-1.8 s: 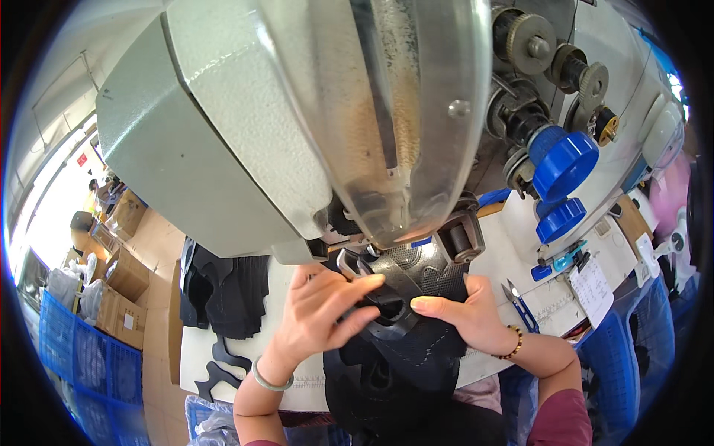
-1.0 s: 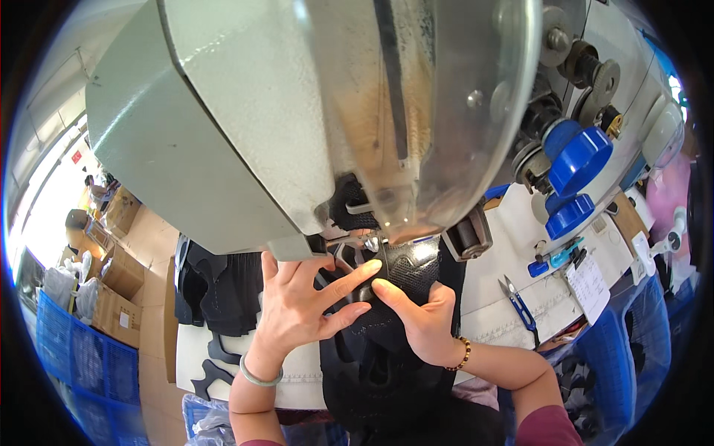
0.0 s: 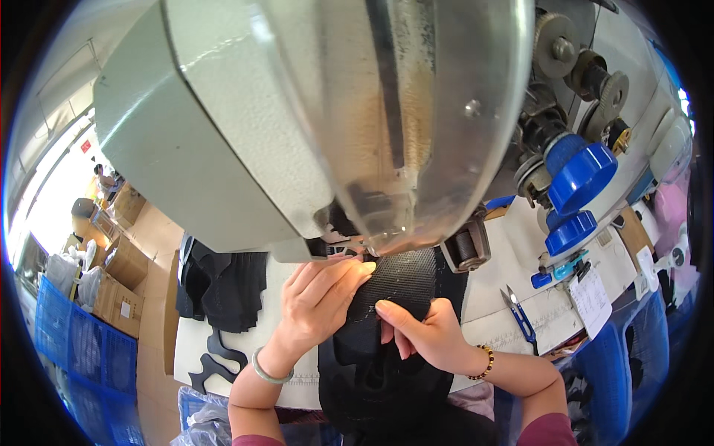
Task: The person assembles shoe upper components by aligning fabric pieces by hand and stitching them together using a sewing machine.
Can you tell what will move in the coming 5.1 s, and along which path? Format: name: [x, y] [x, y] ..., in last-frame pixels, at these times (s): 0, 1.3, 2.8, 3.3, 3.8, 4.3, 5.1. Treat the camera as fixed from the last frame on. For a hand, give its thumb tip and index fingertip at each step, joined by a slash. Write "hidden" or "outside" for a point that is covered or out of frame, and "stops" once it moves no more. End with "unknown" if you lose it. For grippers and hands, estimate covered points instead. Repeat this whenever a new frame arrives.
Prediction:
black mesh shoe upper: [385, 292] [391, 292] [385, 292] [369, 298] [367, 306] [379, 307] [401, 318]
left hand: [356, 282]/[364, 265] [351, 289]/[367, 276] [346, 291]/[361, 273] [339, 288]/[364, 270] [343, 286]/[369, 265] [350, 294]/[371, 269] [373, 300]/[378, 265]
right hand: [380, 311]/[376, 327] [431, 264]/[425, 288] [366, 312]/[364, 319] [376, 303]/[370, 303] [392, 286]/[385, 308] [383, 315]/[371, 332] [402, 294]/[386, 292]

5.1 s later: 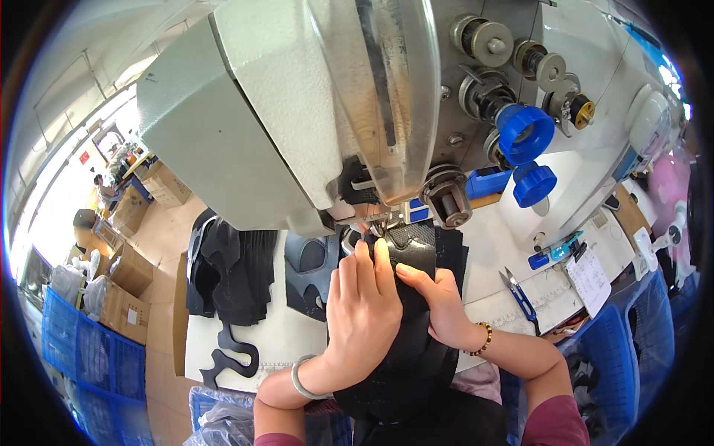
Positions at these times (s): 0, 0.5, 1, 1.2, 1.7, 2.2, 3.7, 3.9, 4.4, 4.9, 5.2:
black mesh shoe upper: [404, 295] [427, 282] [407, 280] [407, 281] [409, 277] [407, 275] [395, 278] [394, 278] [385, 277] [389, 261] [392, 254]
left hand: [377, 280]/[380, 245] [394, 271]/[383, 255] [371, 287]/[389, 281] [374, 287]/[390, 284] [371, 291]/[386, 292] [371, 280]/[387, 280] [371, 276]/[375, 260] [370, 274]/[373, 258] [355, 289]/[346, 272] [381, 296]/[399, 275] [386, 293]/[397, 275]
right hand: [404, 274]/[389, 274] [420, 252]/[407, 255] [453, 240]/[463, 265] [453, 250]/[474, 266] [441, 263]/[464, 279] [435, 241]/[447, 259] [435, 248]/[422, 256] [433, 246]/[421, 257] [423, 252]/[425, 274] [417, 272]/[408, 280] [413, 277]/[410, 281]

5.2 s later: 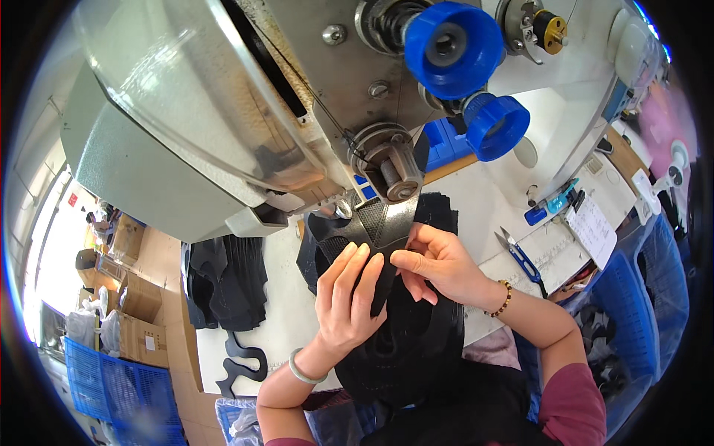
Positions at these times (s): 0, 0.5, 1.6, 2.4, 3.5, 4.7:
black mesh shoe upper: [370, 234] [354, 237] [361, 228] [364, 221] [402, 215] [402, 218]
left hand: [374, 276]/[378, 256] [371, 275]/[379, 258] [356, 258]/[366, 239] [369, 245]/[359, 225] [359, 239]/[357, 227] [343, 223]/[341, 207]
right hand: [396, 255]/[395, 260] [433, 191]/[424, 210] [399, 178]/[407, 189] [413, 186]/[403, 179] [424, 227]/[415, 215] [435, 212]/[416, 204]

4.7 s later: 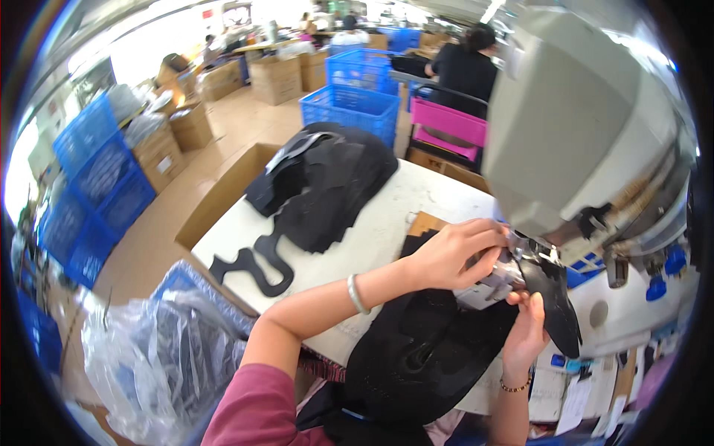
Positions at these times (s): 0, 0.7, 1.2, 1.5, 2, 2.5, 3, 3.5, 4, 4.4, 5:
black mesh shoe upper: [544, 288] [408, 45] [313, 179] [322, 181] stops
black mesh shoe upper: [430, 340] [430, 340] [430, 340] [430, 340] [440, 330] [473, 340] [493, 330] [492, 329] [494, 328] [504, 330] [501, 331]
left hand: [493, 255]/[502, 244] [371, 41]/[366, 54] [320, 152]/[287, 142] [398, 307]/[384, 288] [402, 342]/[389, 307] [403, 320]/[450, 286] [462, 288]/[506, 280] [465, 283]/[506, 274] [464, 280]/[505, 274] [468, 319]/[497, 320] [469, 309]/[495, 312]
right hand: [540, 300]/[534, 285] [578, 277]/[563, 293] [509, 338]/[501, 336] [441, 341]/[459, 324] [446, 336]/[461, 314] [512, 296]/[510, 307] [541, 285]/[533, 267] [533, 287]/[526, 266] [549, 294]/[549, 287] [524, 310]/[529, 297] [524, 301]/[529, 285]

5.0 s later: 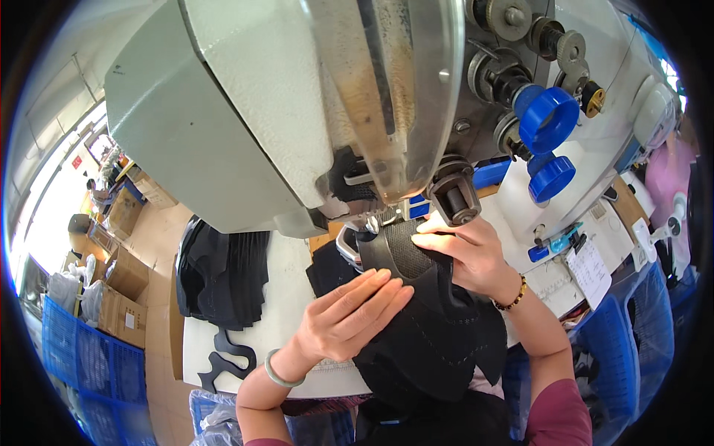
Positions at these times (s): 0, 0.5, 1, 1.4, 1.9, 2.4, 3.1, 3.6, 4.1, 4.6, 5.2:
black mesh shoe upper: [426, 301] [421, 298] [415, 292] [409, 284] [411, 282] [404, 275] [390, 252] [386, 250] [391, 247] [395, 251] [390, 255]
left hand: [379, 301]/[402, 291] [378, 284]/[395, 269] [364, 271]/[386, 254] [333, 296]/[357, 287] [392, 282]/[393, 250] [396, 288]/[387, 250] [363, 273]/[371, 240] [349, 256]/[357, 234] [363, 249]/[356, 230] [364, 251]/[358, 231] [365, 284]/[376, 253]
right hand: [438, 252]/[424, 240] [440, 237]/[420, 226] [436, 233]/[420, 219] [439, 234]/[426, 223] [442, 234]/[423, 220] [447, 233]/[422, 224] [439, 263]/[425, 246] [432, 267]/[418, 248] [429, 259]/[419, 245] [413, 288]/[418, 249] [428, 257]/[416, 234]

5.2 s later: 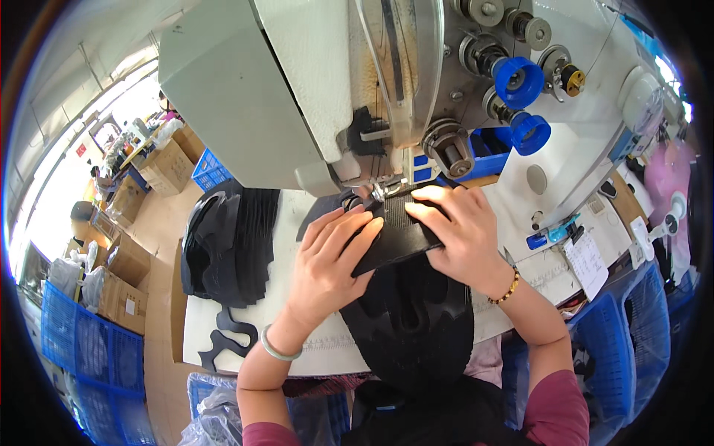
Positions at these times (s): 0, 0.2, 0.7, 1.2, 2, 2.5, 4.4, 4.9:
black mesh shoe upper: [393, 229] [394, 228] [397, 228] [395, 227] [397, 227] [397, 226] [405, 252] [403, 256]
left hand: [368, 257]/[379, 224] [374, 257]/[380, 215] [373, 252]/[382, 217] [373, 251]/[396, 228] [375, 247]/[392, 221] [382, 246]/[397, 228] [371, 244]/[387, 230] [357, 242]/[381, 221]
right hand: [429, 233]/[418, 208] [437, 223]/[417, 205] [438, 224]/[418, 207] [441, 221]/[417, 209] [438, 218]/[415, 205] [440, 233]/[417, 210] [410, 238]/[401, 240] [404, 249]/[418, 262]

